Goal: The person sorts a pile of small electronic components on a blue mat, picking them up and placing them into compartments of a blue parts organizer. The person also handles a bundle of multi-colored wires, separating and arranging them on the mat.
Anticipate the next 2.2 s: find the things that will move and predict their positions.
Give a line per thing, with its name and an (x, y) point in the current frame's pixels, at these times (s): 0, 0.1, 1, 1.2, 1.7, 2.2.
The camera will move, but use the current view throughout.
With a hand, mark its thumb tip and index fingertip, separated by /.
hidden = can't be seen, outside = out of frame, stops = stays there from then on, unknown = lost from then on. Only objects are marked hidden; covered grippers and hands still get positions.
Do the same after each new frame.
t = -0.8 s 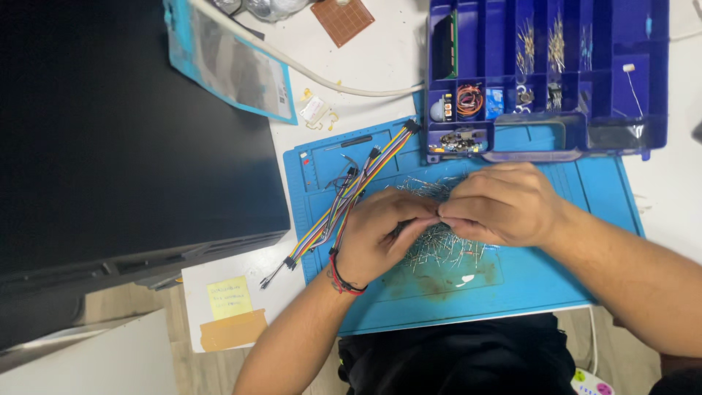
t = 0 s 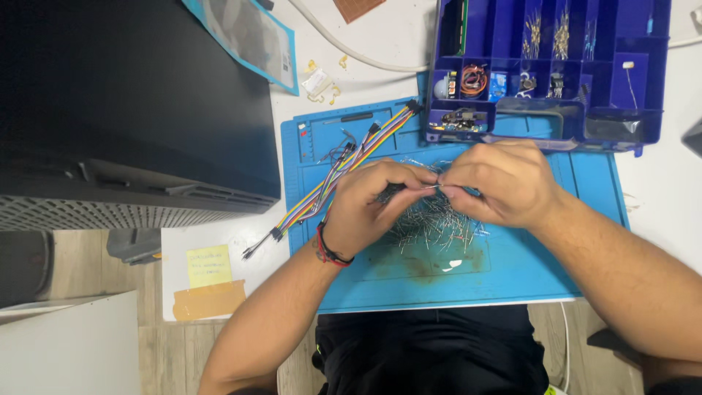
left hand: (429, 188)/(423, 186) (430, 189)/(425, 190) (428, 188)/(433, 191) (431, 189)/(437, 184) (431, 189)/(437, 185) (432, 191)/(438, 192)

